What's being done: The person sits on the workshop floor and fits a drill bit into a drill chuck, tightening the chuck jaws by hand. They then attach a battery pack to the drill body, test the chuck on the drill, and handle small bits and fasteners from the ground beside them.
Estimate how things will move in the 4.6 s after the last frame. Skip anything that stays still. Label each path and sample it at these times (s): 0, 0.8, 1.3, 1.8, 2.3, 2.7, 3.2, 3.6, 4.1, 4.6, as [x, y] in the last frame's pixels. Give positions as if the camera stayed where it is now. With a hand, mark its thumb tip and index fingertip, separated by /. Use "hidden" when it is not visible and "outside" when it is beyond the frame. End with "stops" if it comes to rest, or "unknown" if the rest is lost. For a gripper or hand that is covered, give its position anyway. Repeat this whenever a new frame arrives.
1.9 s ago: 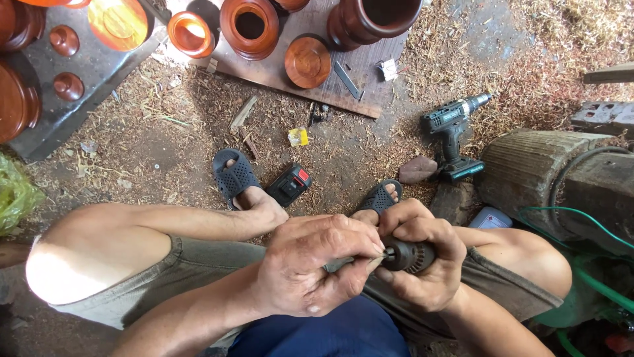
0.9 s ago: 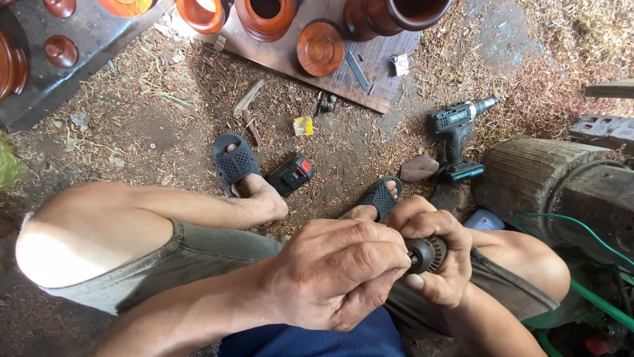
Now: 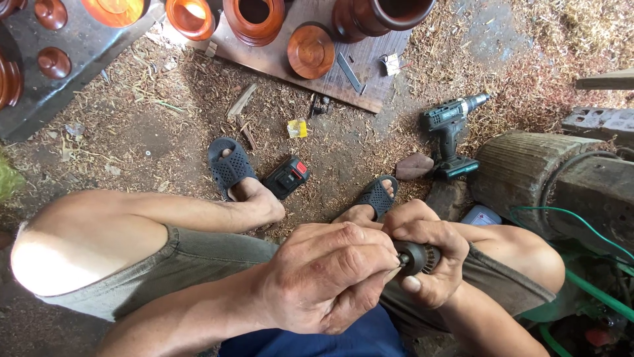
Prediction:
dark metal drill chuck: [417, 258] [405, 254] [391, 253] [390, 244] [391, 251] [388, 262] [382, 245] [378, 239] [337, 207] [175, 175]
small silver bit: [401, 261] [408, 254] [367, 249] [372, 250] [378, 253] [382, 266] [372, 240] [368, 232] [351, 200] [142, 120]
left hand: [391, 272]/[391, 262] [405, 284]/[402, 233] [398, 302]/[399, 225] [395, 292]/[396, 227] [401, 291]/[393, 232] [397, 304]/[402, 246] [396, 288]/[391, 229] [396, 269]/[387, 218] [364, 225]/[346, 197] [129, 150]/[187, 153]
right hand: [406, 285]/[401, 234] [435, 261]/[398, 240] [421, 267]/[386, 212] [416, 263]/[386, 211] [415, 271]/[392, 222] [427, 250]/[364, 211] [394, 278]/[395, 223] [374, 272]/[407, 223] [381, 225]/[382, 185] [306, 120]/[317, 116]

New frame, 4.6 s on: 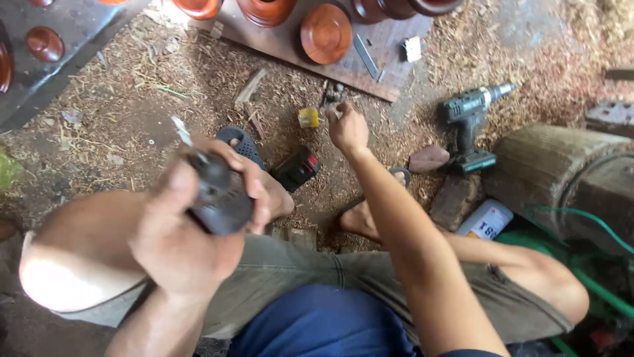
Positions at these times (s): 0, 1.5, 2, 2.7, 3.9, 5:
dark metal drill chuck: [218, 193] [330, 264] [349, 259] [355, 246] [310, 141] [468, 169]
small silver bit: [183, 133] [356, 211] [373, 206] [362, 206] [303, 107] [432, 134]
black and red battery pack: [296, 169] [296, 169] [296, 169] [296, 169] hidden [314, 159]
black chuck key: [329, 95] [378, 290] [390, 271] [374, 252] [388, 75] [356, 66]
left hand: [171, 169]/[229, 167] [333, 236]/[359, 229] [358, 214]/[379, 228] [373, 227]/[371, 226] [313, 136]/[314, 115] [316, 175]/[307, 136]
right hand: [328, 110]/[340, 106] [409, 272]/[398, 271] [400, 270]/[397, 269] [370, 246]/[375, 248] [378, 83]/[381, 76] [463, 199]/[463, 148]

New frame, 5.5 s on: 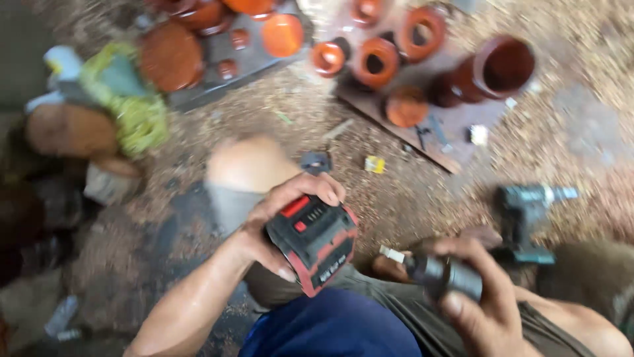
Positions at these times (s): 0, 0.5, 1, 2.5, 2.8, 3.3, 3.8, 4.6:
dark metal drill chuck: [446, 277] [343, 318] [350, 333] [355, 334] [342, 335] [335, 326] [341, 337] [334, 326]
small silver bit: [392, 254] [300, 305] [318, 325] [328, 319] [320, 316] [313, 311] [322, 317] [314, 309]
black and red battery pack: [313, 241] [250, 274] [261, 294] [272, 283] [274, 283] [279, 285] stops
left hand: [286, 273]/[330, 199] [260, 305]/[263, 244] [289, 353]/[257, 256] [298, 310]/[267, 263] [298, 308]/[269, 261] [298, 312]/[273, 259] [295, 317]/[274, 260] [297, 317]/[271, 256]
right hand: [451, 303]/[439, 253] [338, 347]/[336, 296] outside/[344, 313] [343, 356]/[348, 314] [327, 356]/[337, 308] [324, 332]/[326, 305] [328, 356]/[339, 313] [321, 329]/[330, 307]

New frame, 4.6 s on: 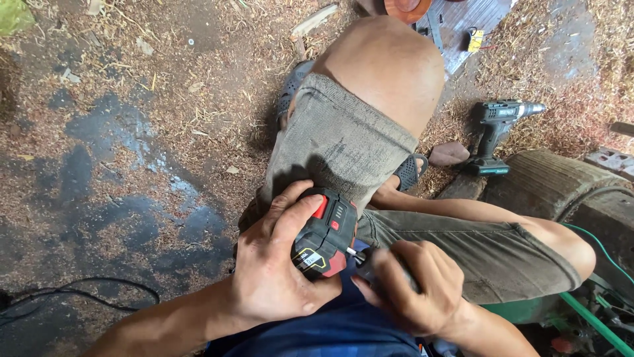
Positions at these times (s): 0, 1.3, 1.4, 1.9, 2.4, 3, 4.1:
dark metal drill chuck: [381, 269] [402, 313] [398, 293] [392, 286] [381, 282] [385, 285] [363, 312]
small silver bit: [352, 252] [363, 285] [365, 280] [362, 278] [364, 270] [362, 278] [323, 318]
black and red battery pack: [325, 233] [334, 263] [334, 254] [338, 249] [340, 244] [337, 252] [300, 327]
left hand: [337, 265]/[309, 195] [337, 298]/[325, 223] [343, 283]/[322, 218] [353, 280]/[339, 227] [350, 270]/[335, 214] [352, 286]/[333, 231] outside/[328, 293]
right hand: [357, 272]/[380, 251] [407, 353]/[425, 273] [432, 276]/[403, 242] [387, 306]/[369, 270] [367, 280]/[393, 256] [406, 285]/[375, 262] [347, 326]/[341, 299]

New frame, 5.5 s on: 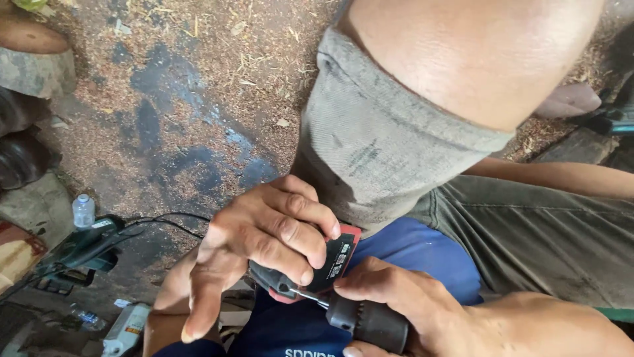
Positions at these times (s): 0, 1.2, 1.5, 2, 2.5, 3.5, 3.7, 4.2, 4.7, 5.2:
dark metal drill chuck: [369, 319] [392, 318] [392, 312] [371, 306] [395, 301] [375, 288] [390, 287] [398, 281] [388, 280] [408, 274]
small silver bit: [306, 295] [339, 296] [344, 296] [348, 297] [343, 291] [353, 284] [356, 281] [362, 277] [367, 275] [358, 274]
black and red battery pack: [317, 263] [315, 298] [318, 300] [321, 300] [317, 286] [327, 277] [327, 274] [332, 279] [335, 266] [325, 276]
left hand: [166, 354]/[298, 278] outside/[346, 276] outside/[350, 279] outside/[350, 286] [323, 349]/[347, 272] [353, 327]/[348, 273] [348, 322]/[353, 270] [349, 337]/[355, 273] [358, 319]/[356, 266] [334, 335]/[356, 265]
right hand: [349, 349]/[347, 292] [377, 346]/[366, 302] [383, 346]/[373, 308] [369, 321]/[380, 294] [376, 344]/[406, 261] [379, 293]/[392, 273] [373, 319]/[394, 295] [393, 279]/[387, 261] [395, 274]/[406, 296] [404, 296]/[394, 242]

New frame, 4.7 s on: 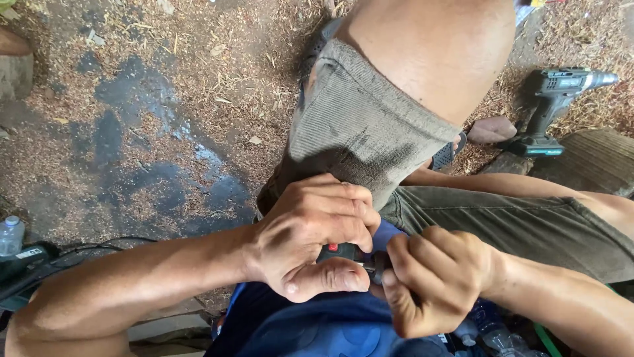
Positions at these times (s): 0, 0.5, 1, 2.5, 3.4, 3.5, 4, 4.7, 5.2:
dark metal drill chuck: [381, 268] [399, 262] [385, 271] [401, 256] [376, 251] [375, 249] [359, 247] [372, 234] [378, 248]
small silver bit: [363, 265] [354, 266] [353, 264] hidden hidden hidden hidden [341, 278] [320, 240]
black and red battery pack: [337, 252] [331, 257] [328, 252] [336, 237] [335, 249] [333, 253] [314, 237] [262, 244] [265, 229]
left hand: [363, 293]/[354, 253] [345, 301]/[355, 251] [348, 296]/[353, 252] [369, 269]/[354, 245] [335, 285]/[344, 194] [334, 286]/[344, 201] [308, 268]/[323, 198] [202, 267]/[270, 207] [211, 248]/[264, 179]
right hand: [386, 264]/[399, 279] [396, 282]/[384, 235] [374, 259]/[383, 269] [394, 253]/[391, 251] [346, 312]/[348, 201] [347, 297]/[347, 206] [330, 280]/[339, 198] [365, 237]/[355, 213] [411, 275]/[378, 219]

